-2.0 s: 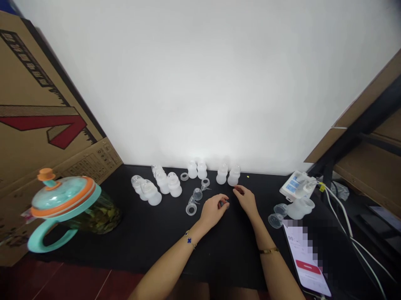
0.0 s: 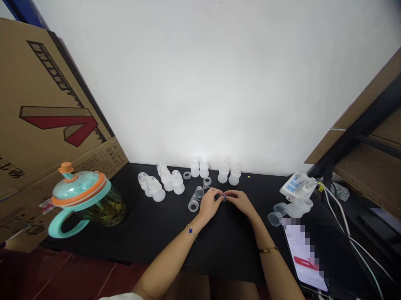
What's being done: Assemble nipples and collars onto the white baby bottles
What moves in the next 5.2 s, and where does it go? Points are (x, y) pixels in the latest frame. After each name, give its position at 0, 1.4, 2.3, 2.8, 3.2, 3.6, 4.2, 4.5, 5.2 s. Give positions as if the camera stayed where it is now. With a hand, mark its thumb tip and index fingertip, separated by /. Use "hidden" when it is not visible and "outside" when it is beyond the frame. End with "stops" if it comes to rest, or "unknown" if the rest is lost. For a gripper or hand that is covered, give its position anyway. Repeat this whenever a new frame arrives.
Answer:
clear silicone nipple: (224, 197) (221, 189) stops
left hand: (223, 196)/(225, 196) (218, 189)/(222, 185) (217, 188)/(222, 186) (218, 188)/(223, 189) (218, 189)/(222, 187) (220, 192)/(223, 186) (220, 192)/(223, 187) (220, 190)/(224, 187) (219, 188)/(220, 184)
right hand: (227, 197)/(223, 195) (225, 195)/(221, 188) (224, 192)/(221, 188) (225, 189)/(222, 189) (225, 191)/(222, 189) (224, 195)/(222, 188) (223, 193)/(222, 187) (223, 192)/(222, 187) (226, 190)/(226, 186)

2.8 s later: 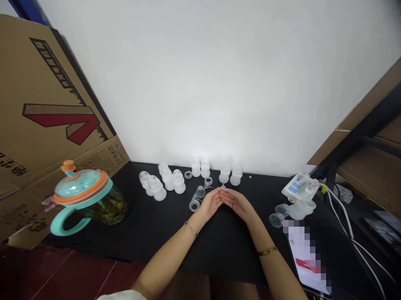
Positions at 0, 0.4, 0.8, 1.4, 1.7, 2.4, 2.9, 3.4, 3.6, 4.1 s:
left hand: (219, 188)/(224, 188) (219, 189)/(224, 187) (221, 191)/(224, 186) (222, 192)/(224, 187) (222, 190)/(225, 187) (220, 187)/(222, 183) (212, 188)/(214, 181) (211, 190)/(214, 182) stops

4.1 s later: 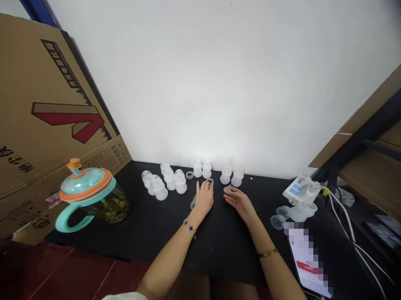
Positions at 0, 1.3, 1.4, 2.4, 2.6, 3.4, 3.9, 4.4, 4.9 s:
translucent collar ring: (210, 182) (216, 190) (216, 190) (219, 187) (217, 186) (219, 186) (220, 186) (223, 189) (224, 191)
left hand: (211, 191)/(216, 183) (215, 192)/(217, 189) (215, 193)/(218, 191) (220, 190)/(220, 181) (219, 190)/(219, 181) (221, 188)/(218, 182) (222, 189)/(219, 181) (224, 192)/(222, 184) (226, 194)/(223, 185)

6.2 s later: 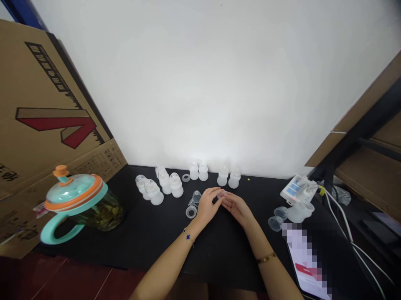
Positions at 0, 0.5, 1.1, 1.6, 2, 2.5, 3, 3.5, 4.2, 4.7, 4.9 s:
left hand: (223, 196)/(225, 190) (221, 195)/(224, 193) (219, 192)/(222, 190) (217, 190)/(217, 187) (220, 192)/(216, 184) (220, 193)/(219, 190) stops

